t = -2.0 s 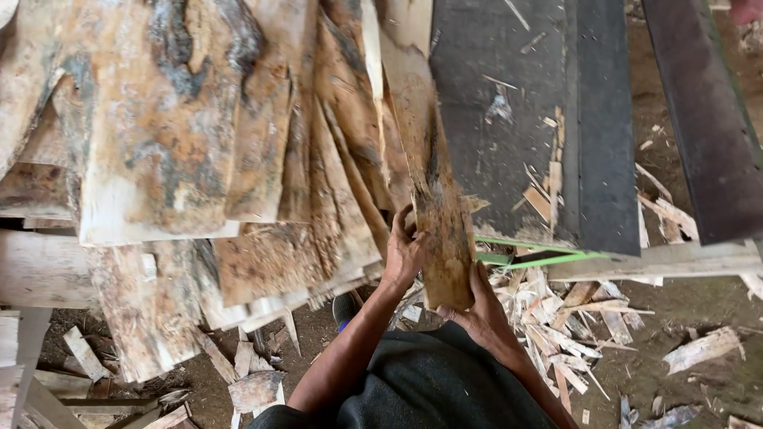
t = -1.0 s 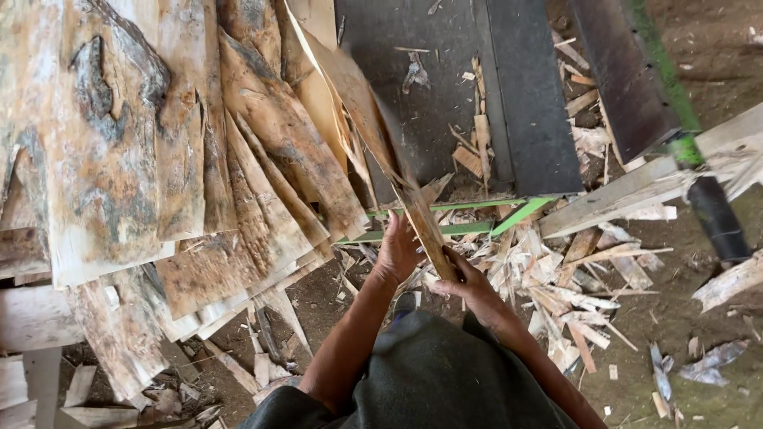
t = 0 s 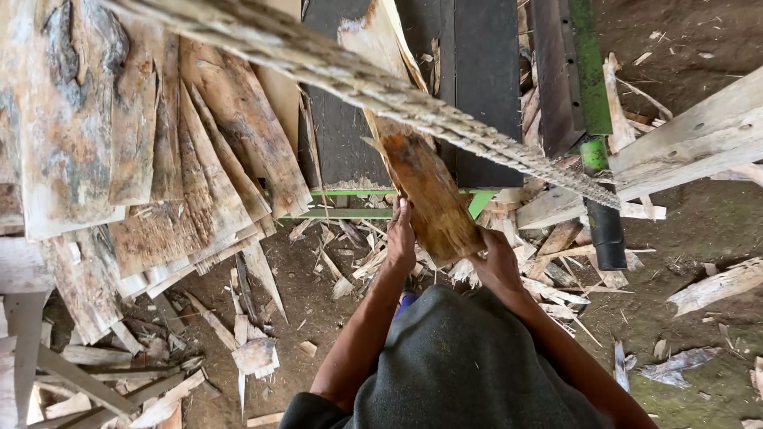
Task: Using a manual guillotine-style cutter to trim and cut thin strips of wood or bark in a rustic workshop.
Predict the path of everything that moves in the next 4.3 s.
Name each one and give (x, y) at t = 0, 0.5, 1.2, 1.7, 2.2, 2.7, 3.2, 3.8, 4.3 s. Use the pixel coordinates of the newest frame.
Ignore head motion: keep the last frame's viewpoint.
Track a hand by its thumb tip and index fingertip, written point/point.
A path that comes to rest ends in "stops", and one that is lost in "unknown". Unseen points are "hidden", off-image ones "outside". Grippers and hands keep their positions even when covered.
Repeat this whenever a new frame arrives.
long pale wood veneer strip: (408, 149) (412, 153) (407, 154) (385, 134) (377, 102) (397, 130) (392, 117) (363, 103) (366, 77)
left hand: (400, 203)/(396, 198) (437, 197)/(396, 188) (417, 185)/(417, 194) (399, 186)/(407, 189) (388, 176)/(393, 176) (393, 170)/(396, 173) (414, 176)/(415, 181) (404, 169)/(404, 175) (432, 180)/(423, 173)
right hand: (459, 251)/(472, 224) (472, 242)/(470, 242) (485, 242)/(479, 239) (507, 232)/(501, 230) (508, 234)/(503, 232) (506, 260)/(501, 251) (519, 228)/(516, 230) (516, 222)/(502, 219) (513, 212)/(515, 223)

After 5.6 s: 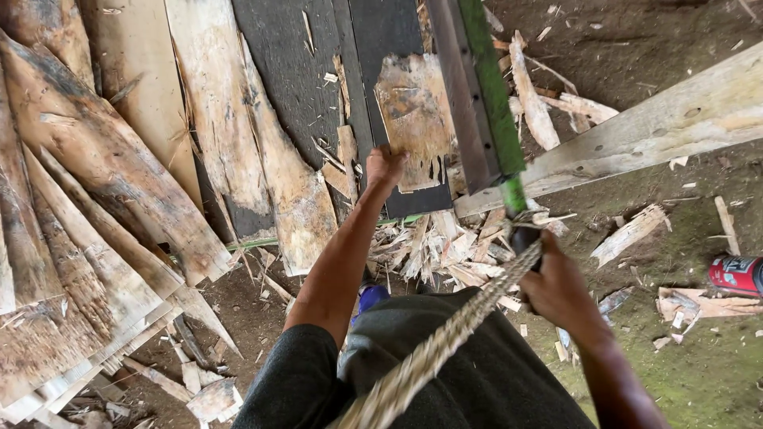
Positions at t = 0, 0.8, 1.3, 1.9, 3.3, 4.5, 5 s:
short mottled wood veneer piece: (415, 122) (382, 123) (387, 115) (414, 118) (376, 132) (375, 143) (386, 150)
green guillotine cutter blade lever: (483, 107) (473, 113) (496, 106) (486, 115) (465, 129) (473, 125) (488, 106)
left hand: (406, 151)/(399, 165) (372, 154)/(351, 139) (407, 138)/(399, 131) (411, 142)/(394, 120) (390, 156)/(374, 147) (361, 133)/(365, 123) (368, 140)/(368, 129)
right hand: (513, 260)/(521, 242) (490, 264)/(501, 244) (518, 271)/(525, 244) (512, 273)/(519, 244) (488, 264)/(496, 247) (494, 273)/(513, 248) (526, 271)/(536, 254)

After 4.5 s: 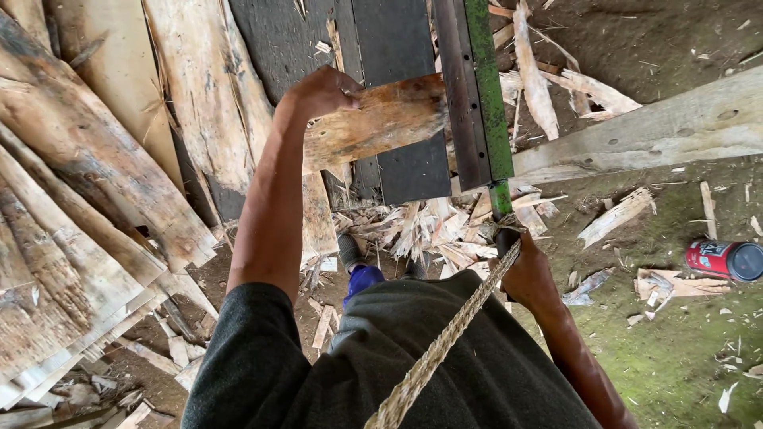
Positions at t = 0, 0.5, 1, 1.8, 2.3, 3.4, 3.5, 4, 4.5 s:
short mottled wood veneer piece: (372, 122) (382, 130) (381, 123) (377, 111) (379, 116) (382, 120) (381, 106) (370, 82) (373, 106)
green guillotine cutter blade lever: (479, 107) (504, 93) (464, 105) (484, 95) (479, 101) (460, 112) (471, 95) (499, 93) (485, 99)
left hand: (358, 111)/(362, 100) (364, 118)/(364, 107) (366, 106)/(363, 104) (368, 145)/(368, 107) (362, 100)/(360, 96) (365, 89)/(365, 92) (363, 95)/(361, 91) (342, 88)/(343, 84) (351, 119)/(356, 124)
right hand: (491, 260)/(510, 236) (527, 261)/(538, 244) (474, 245)/(491, 226) (490, 247)/(508, 228) (491, 251)/(509, 229) (479, 243)/(487, 220) (482, 242)/(494, 220) (504, 244)/(517, 231) (507, 254)/(514, 233)

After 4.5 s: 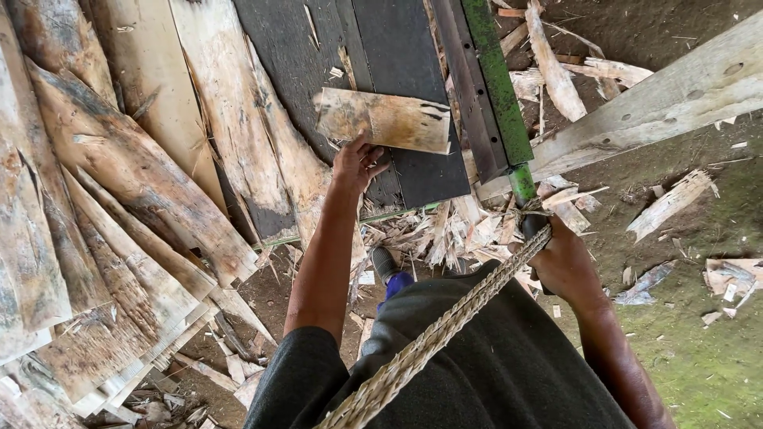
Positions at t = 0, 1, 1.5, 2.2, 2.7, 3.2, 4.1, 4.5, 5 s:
long pale wood veneer strip: (244, 119) (244, 119) (244, 119) (244, 119) (265, 247) (334, 237) (317, 189) (262, 229) (150, 242)
short mottled wood veneer piece: (384, 120) (271, 160) hidden hidden hidden hidden hidden hidden hidden
tapered wood veneer strip: hidden hidden hidden hidden hidden hidden (447, 219) (545, 176) (392, 183)
green guillotine cutter blade lever: (489, 101) (466, 20) (461, 16) (463, 32) (456, 70) (478, 107) stops
left hand: (365, 134)/(370, 139) (134, 203)/(129, 206) (245, 284)/(236, 283) (300, 252)/(298, 246) (371, 285)/(376, 272) (392, 281)/(405, 270) (332, 202)/(319, 197) (285, 234)/(283, 230) (228, 266)/(223, 266)
right hand: (523, 246)/(529, 226) (516, 222)/(519, 201) (512, 216)/(520, 206) (511, 229)/(524, 217) (505, 251)/(500, 237) (467, 279)/(476, 253) (513, 263)/(514, 254) (560, 236)/(559, 231) (453, 248)/(453, 236)

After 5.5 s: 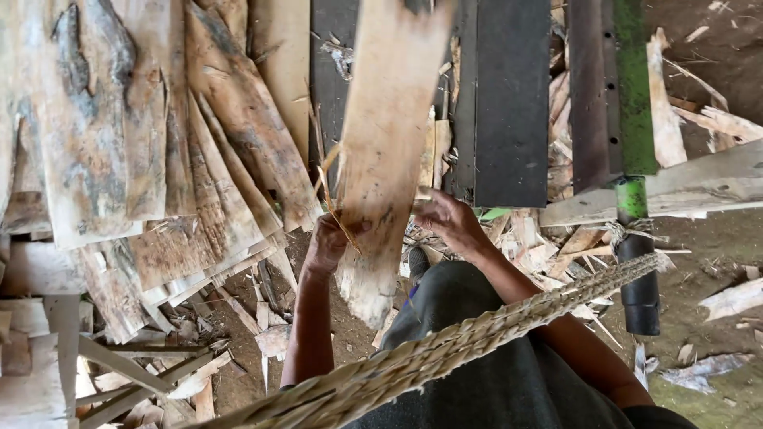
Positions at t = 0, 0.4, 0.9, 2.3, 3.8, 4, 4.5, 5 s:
long pale wood veneer strip: (384, 155) (445, 171) (466, 211) (470, 131) (476, 129) (471, 131) (475, 128) (475, 146)
green guillotine cutter blade lever: (618, 113) (618, 113) (618, 113) (673, 90) (641, 99) (662, 88) (649, 89) (597, 114)
left hand: (353, 229)/(359, 220) (403, 233)/(403, 223) (408, 244)/(407, 241) (427, 139)/(420, 135) (455, 122)/(446, 107) (452, 123)/(441, 107) (459, 122)/(449, 104) (451, 137)/(444, 120)
right hand: (420, 215)/(424, 187) (457, 215)/(455, 217) (563, 226)/(569, 229) (679, 268)/(680, 246) (633, 274)/(651, 242) (659, 262)/(671, 234) (659, 261)/(670, 231) (590, 261)/(607, 247)

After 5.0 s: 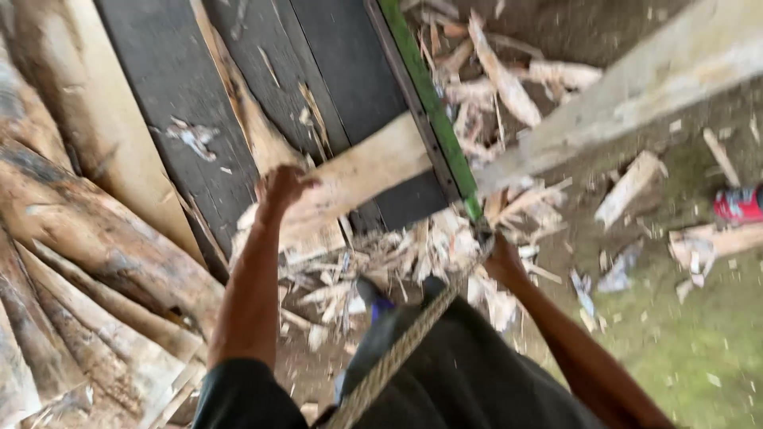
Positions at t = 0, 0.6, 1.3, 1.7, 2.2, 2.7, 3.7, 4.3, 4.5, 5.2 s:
long pale wood veneer strip: (343, 181) (332, 175) (317, 187) (324, 178) (327, 175) (334, 163) (319, 150) (322, 158) (320, 159) (348, 164)
green guillotine cutter blade lever: (427, 113) (448, 93) (456, 99) (461, 99) (433, 106) (457, 94) (451, 105) (435, 116) (432, 117) (442, 110)
left hand: (319, 181)/(306, 167) (350, 205)/(339, 162) (329, 163)/(329, 159) (346, 151)/(344, 145) (344, 151)/(342, 145) (321, 139)/(320, 144) (322, 168)/(299, 166) (329, 174)/(307, 169) (320, 178)/(302, 178) (383, 238)/(363, 233)
right hand: (483, 235)/(490, 217) (519, 237)/(516, 209) (523, 246)/(514, 214) (527, 231)/(525, 220) (483, 240)/(487, 213) (530, 240)/(525, 210) (512, 242)/(516, 213) (487, 239)/(492, 219) (479, 240)/(483, 221) (509, 249)/(503, 229)

